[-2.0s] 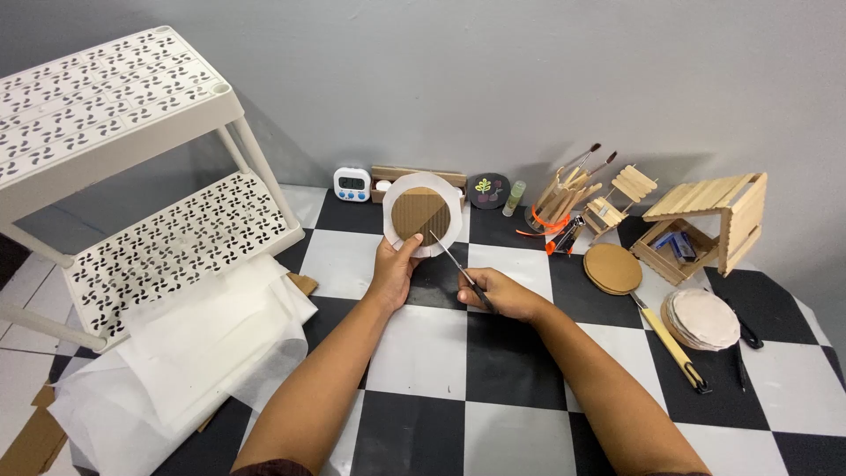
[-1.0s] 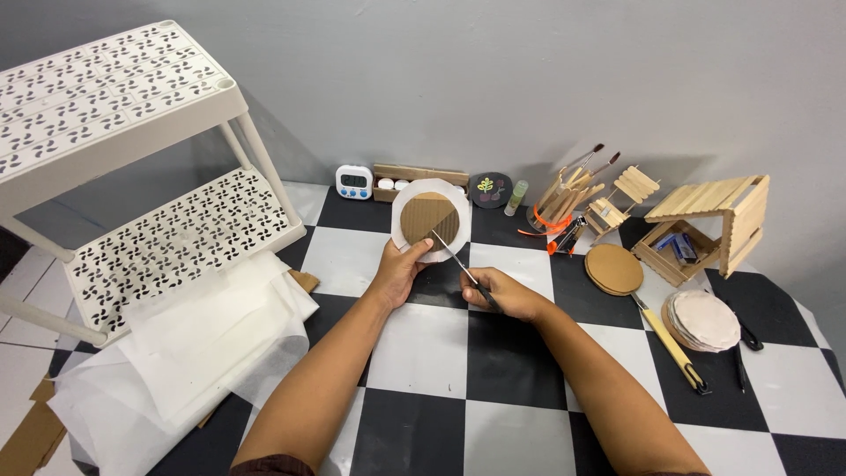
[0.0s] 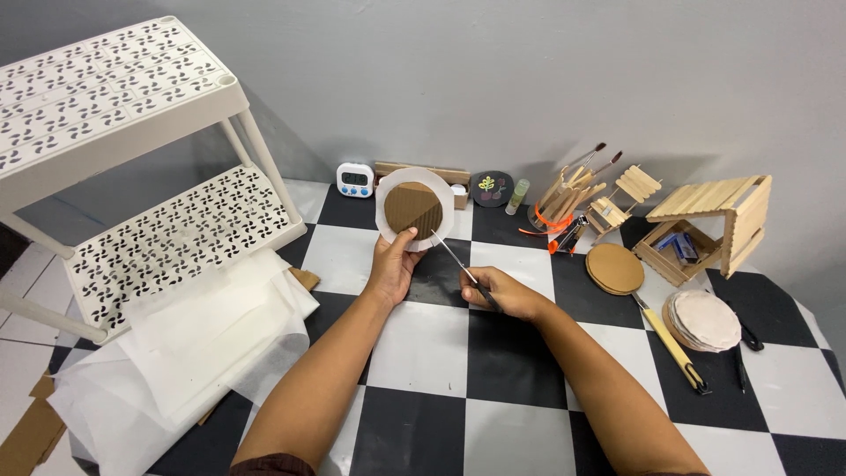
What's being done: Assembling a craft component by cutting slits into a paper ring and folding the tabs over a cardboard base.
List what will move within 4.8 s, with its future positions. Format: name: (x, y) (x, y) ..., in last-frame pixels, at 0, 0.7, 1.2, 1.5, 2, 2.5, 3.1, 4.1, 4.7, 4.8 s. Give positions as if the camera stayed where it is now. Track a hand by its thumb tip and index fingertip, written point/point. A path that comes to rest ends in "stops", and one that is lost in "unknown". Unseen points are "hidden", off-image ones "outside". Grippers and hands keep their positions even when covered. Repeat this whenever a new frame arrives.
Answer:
cardboard disc with white paper rim: (414, 210) (426, 214) (427, 214) (427, 214) (428, 214) (427, 215) (430, 215) (415, 209) (428, 215) (428, 215)
left hand: (419, 225)/(409, 213) (427, 230)/(418, 218) (427, 231)/(419, 218) (425, 230)/(417, 218) (429, 230)/(421, 219) (433, 233)/(424, 220) (436, 235)/(427, 221) (425, 228)/(416, 218) (437, 234)/(426, 218) (438, 235)/(425, 218)

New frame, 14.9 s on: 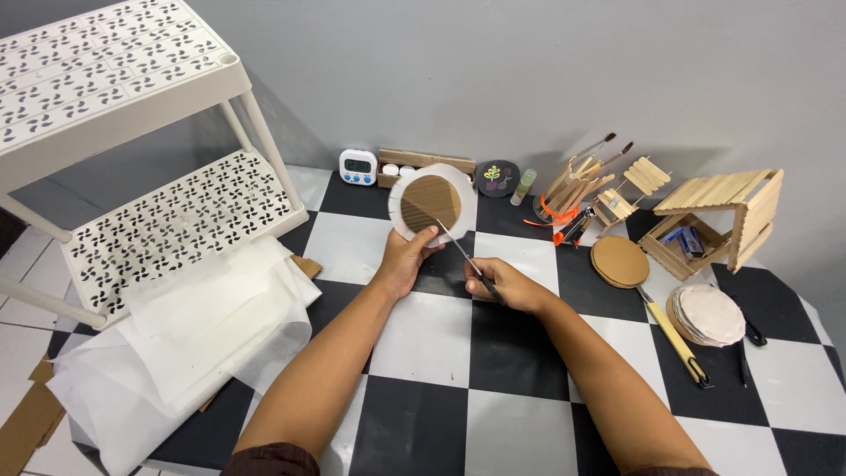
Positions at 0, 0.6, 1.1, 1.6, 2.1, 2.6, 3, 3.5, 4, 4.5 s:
cardboard disc with white paper rim: (432, 205) (409, 197) (426, 201) (429, 203) (429, 203) (427, 203) (439, 210) stops
left hand: (440, 227)/(431, 214) (421, 218)/(410, 205) (431, 223)/(421, 209) (431, 223)/(424, 209) (430, 222)/(422, 210) (431, 219)/(421, 208) (440, 227)/(433, 212) stops

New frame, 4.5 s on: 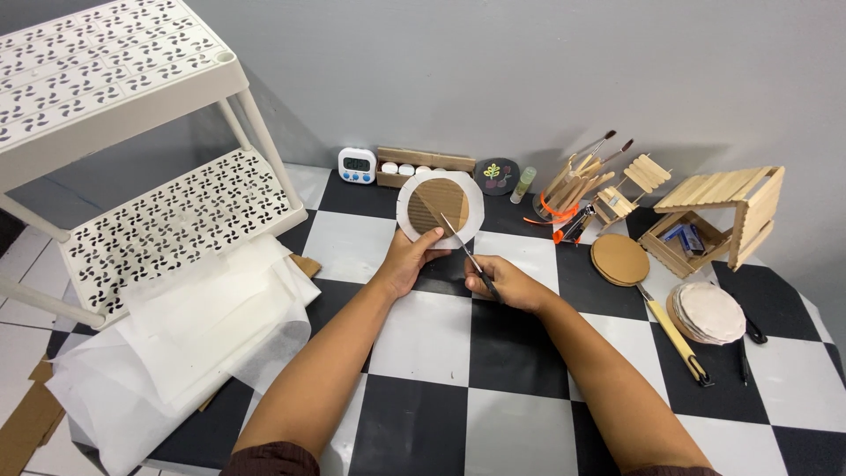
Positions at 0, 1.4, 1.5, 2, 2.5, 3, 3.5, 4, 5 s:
cardboard disc with white paper rim: (439, 209) (429, 200) (429, 200) (429, 200) (427, 200) (425, 203) (434, 208) (435, 208) (419, 202)
left hand: (444, 228)/(438, 211) (429, 218)/(422, 206) (429, 219)/(422, 206) (429, 218)/(422, 206) (428, 217)/(420, 204) (434, 217)/(426, 206) (441, 226)/(433, 209) (443, 228)/(435, 211) (416, 214)/(410, 203)

